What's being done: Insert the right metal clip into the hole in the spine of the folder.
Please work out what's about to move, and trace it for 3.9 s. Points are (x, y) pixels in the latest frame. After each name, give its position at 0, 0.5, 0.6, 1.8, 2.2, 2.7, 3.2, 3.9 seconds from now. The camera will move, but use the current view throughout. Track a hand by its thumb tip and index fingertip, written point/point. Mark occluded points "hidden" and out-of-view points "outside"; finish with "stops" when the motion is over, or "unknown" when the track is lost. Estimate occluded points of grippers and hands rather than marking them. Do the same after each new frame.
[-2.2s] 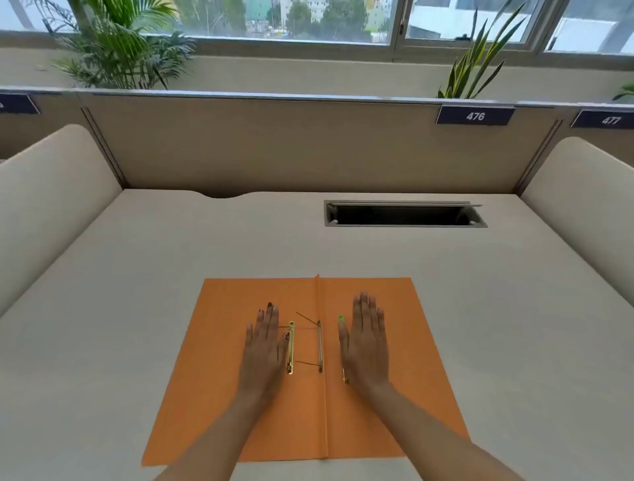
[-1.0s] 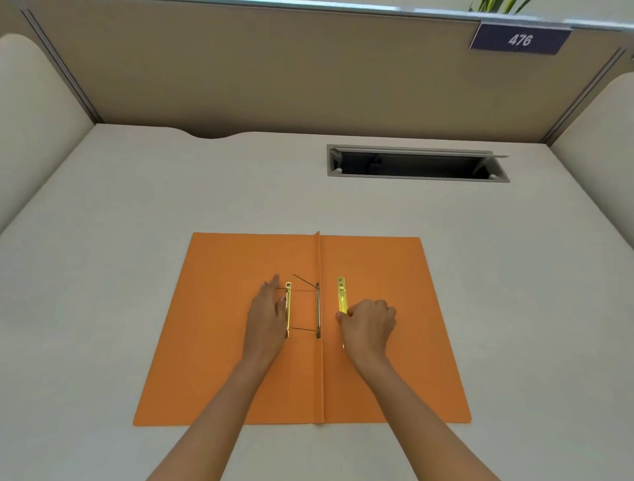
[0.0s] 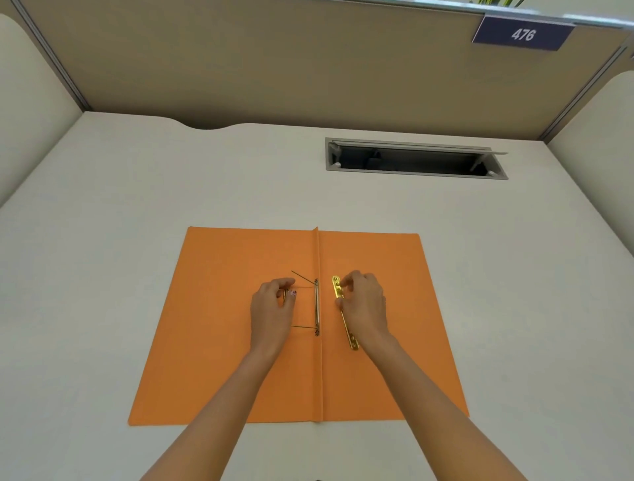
gold metal clip bar: (345, 313) (345, 312) (344, 315) (344, 308) (334, 302) (331, 296) (334, 295) (326, 299)
left hand: (291, 290)/(294, 280) (290, 291)/(294, 281) (290, 292)/(294, 281) (323, 286)/(319, 280) (328, 281)/(325, 282) (326, 283)/(323, 284) (328, 283)/(325, 283) (323, 285)/(321, 284)
right hand: (343, 301)/(343, 283) (344, 305)/(334, 275) (343, 306)/(336, 277) (341, 293)/(342, 284) (331, 286)/(334, 281) (328, 280)/(332, 275) (332, 280)/(337, 275) (323, 282)/(327, 279)

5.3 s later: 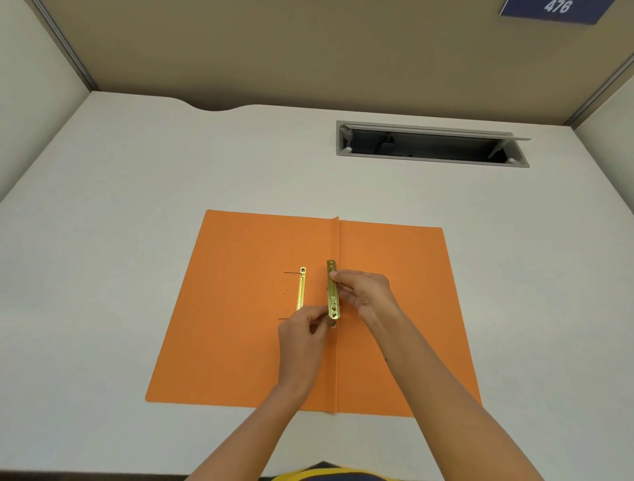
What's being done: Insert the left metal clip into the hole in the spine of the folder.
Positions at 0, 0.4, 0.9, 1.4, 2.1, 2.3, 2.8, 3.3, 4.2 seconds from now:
left hand: (332, 314)/(342, 316) (331, 315)/(341, 308) (321, 305)/(324, 285) (335, 311)/(332, 280) stops
right hand: (329, 278)/(334, 276) (328, 281)/(334, 278) (331, 281)/(338, 280) (344, 284)/(346, 282) (348, 290)/(348, 285) (341, 281)/(344, 272) (339, 272)/(342, 271) (338, 268)/(341, 268) (338, 263)/(339, 264)

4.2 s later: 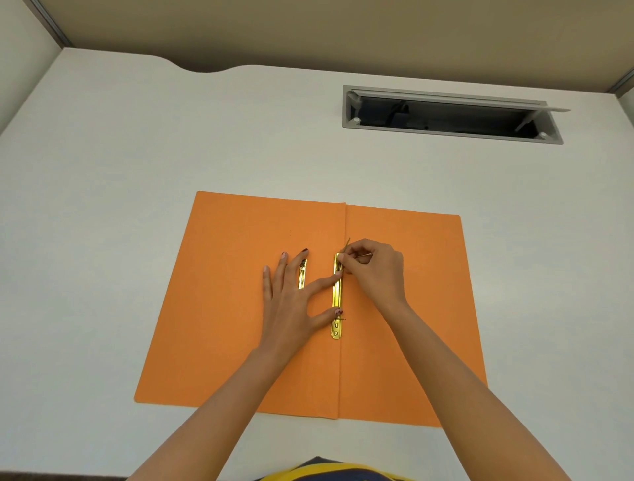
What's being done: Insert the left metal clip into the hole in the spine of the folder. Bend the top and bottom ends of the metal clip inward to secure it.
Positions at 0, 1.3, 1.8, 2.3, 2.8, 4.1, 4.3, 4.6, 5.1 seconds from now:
right hand: (341, 255)/(342, 256) (346, 252)/(348, 253) (346, 249)/(349, 250) (340, 247)/(342, 246) (336, 241)/(340, 241) (336, 324)/(338, 317) (330, 319)/(336, 317) (342, 321)/(340, 321) (351, 344)/(339, 347)

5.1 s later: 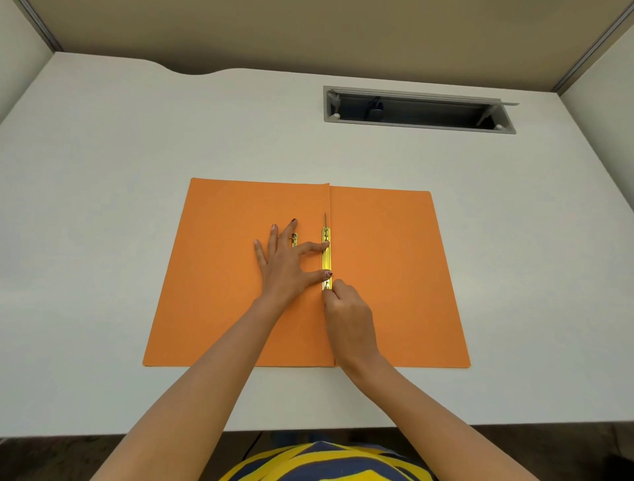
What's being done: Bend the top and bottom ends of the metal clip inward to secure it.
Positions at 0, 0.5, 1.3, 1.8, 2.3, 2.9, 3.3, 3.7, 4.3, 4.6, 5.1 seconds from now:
left hand: (332, 271)/(327, 243) (331, 270)/(326, 244) (331, 271)/(327, 244) (331, 271)/(327, 243) (331, 271)/(326, 244) (332, 270)/(326, 244) (331, 270)/(326, 244) (330, 270)/(326, 244) (306, 267)/(309, 241) (254, 266)/(229, 241) (208, 270)/(163, 255)
right hand: (341, 305)/(331, 307) (349, 294)/(341, 305) (336, 309)/(331, 303) (350, 292)/(339, 311) (344, 303)/(338, 303) (336, 322)/(333, 303) (327, 315)/(330, 303) (329, 309)/(332, 289) (335, 308)/(335, 285) (326, 300)/(323, 277) (325, 297)/(327, 271)

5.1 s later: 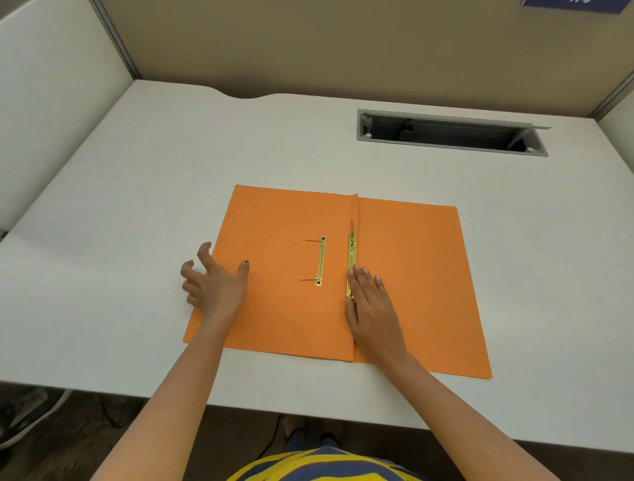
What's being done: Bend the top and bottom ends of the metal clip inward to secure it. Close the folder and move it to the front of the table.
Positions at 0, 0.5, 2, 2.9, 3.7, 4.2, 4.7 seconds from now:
orange paper folder: (344, 275) (345, 275) (351, 273) (428, 277) (410, 284) (401, 279) (361, 225)
left hand: (245, 263)/(208, 247) (232, 270)/(195, 255) (213, 222)/(276, 246) (394, 303)/(380, 258) (369, 296)/(346, 268) (357, 280)/(343, 254) (306, 233)/(287, 201)
right hand: (349, 297)/(351, 273) (348, 297)/(352, 273) (359, 287)/(357, 267) (473, 262)/(475, 272) (443, 286)/(476, 295) (438, 291)/(463, 295) (403, 242)/(428, 225)

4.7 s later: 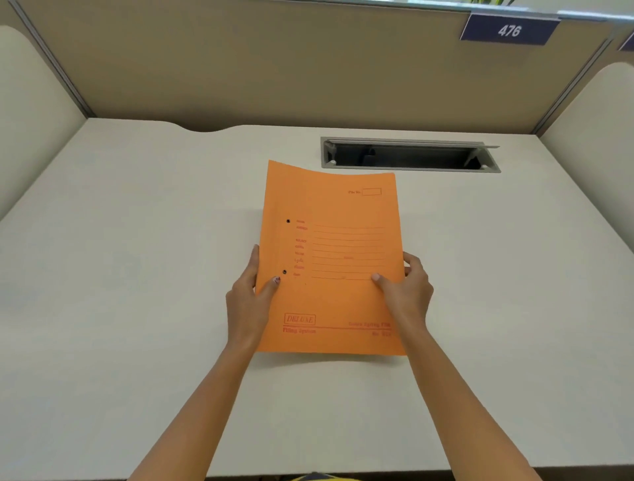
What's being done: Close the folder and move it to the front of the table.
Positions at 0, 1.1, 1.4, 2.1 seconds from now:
orange paper folder: (332, 258) (270, 160) (271, 165) (271, 160)
left hand: (276, 273)/(254, 241) (230, 167)/(214, 160) (231, 169)/(216, 161) (268, 190)/(249, 175)
right hand: (375, 272)/(398, 253) (305, 164)/(317, 153) (307, 171)/(318, 158) (292, 183)/(305, 171)

